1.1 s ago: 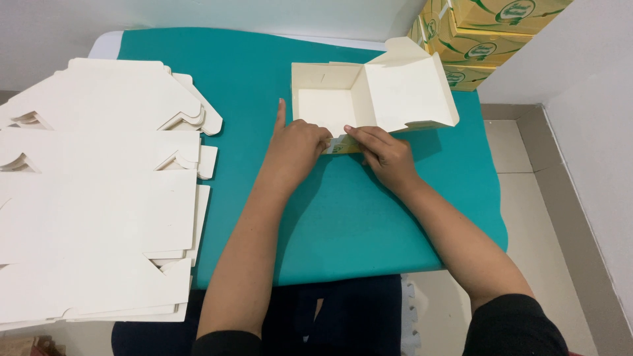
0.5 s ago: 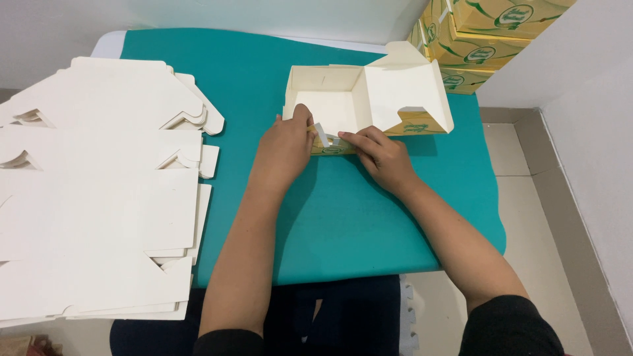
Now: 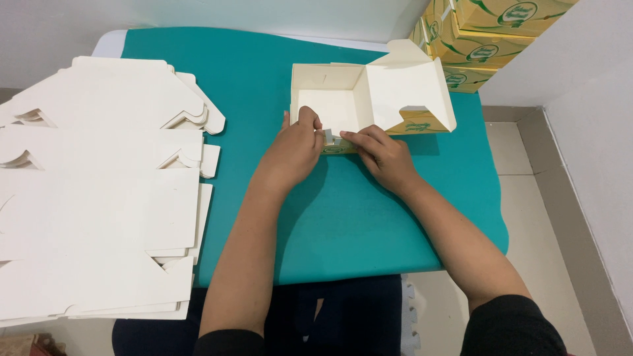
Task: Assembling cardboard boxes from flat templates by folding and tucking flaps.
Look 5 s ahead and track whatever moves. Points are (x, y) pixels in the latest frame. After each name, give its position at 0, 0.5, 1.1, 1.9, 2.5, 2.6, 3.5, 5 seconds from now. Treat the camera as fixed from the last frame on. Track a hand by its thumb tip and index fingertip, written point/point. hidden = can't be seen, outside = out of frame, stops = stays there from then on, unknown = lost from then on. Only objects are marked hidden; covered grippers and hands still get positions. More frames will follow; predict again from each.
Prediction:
yellow and white cardboard snack box: (358, 102) (358, 103) (349, 124) (347, 121) (356, 124) (357, 122) (353, 127) (352, 122)
left hand: (315, 132)/(314, 130) (327, 139)/(326, 137) (273, 77)/(279, 75) (287, 89)/(291, 61) (324, 111)/(313, 64) (320, 115)/(314, 65) (311, 126)/(309, 68) (337, 141)/(322, 102)
right hand: (357, 143)/(343, 135) (357, 143)/(348, 135) (387, 135)/(384, 146) (415, 109)/(388, 97) (397, 120)/(404, 101) (400, 122)/(411, 93) (399, 139)/(405, 99) (387, 139)/(374, 117)

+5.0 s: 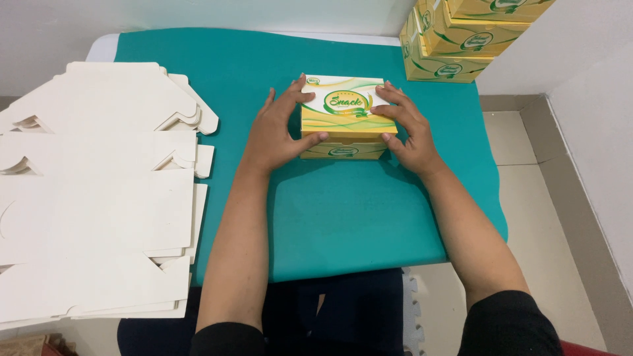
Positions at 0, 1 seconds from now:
left hand: (331, 136)/(315, 98) (322, 138)/(298, 82)
right hand: (381, 134)/(367, 111) (379, 127)/(379, 87)

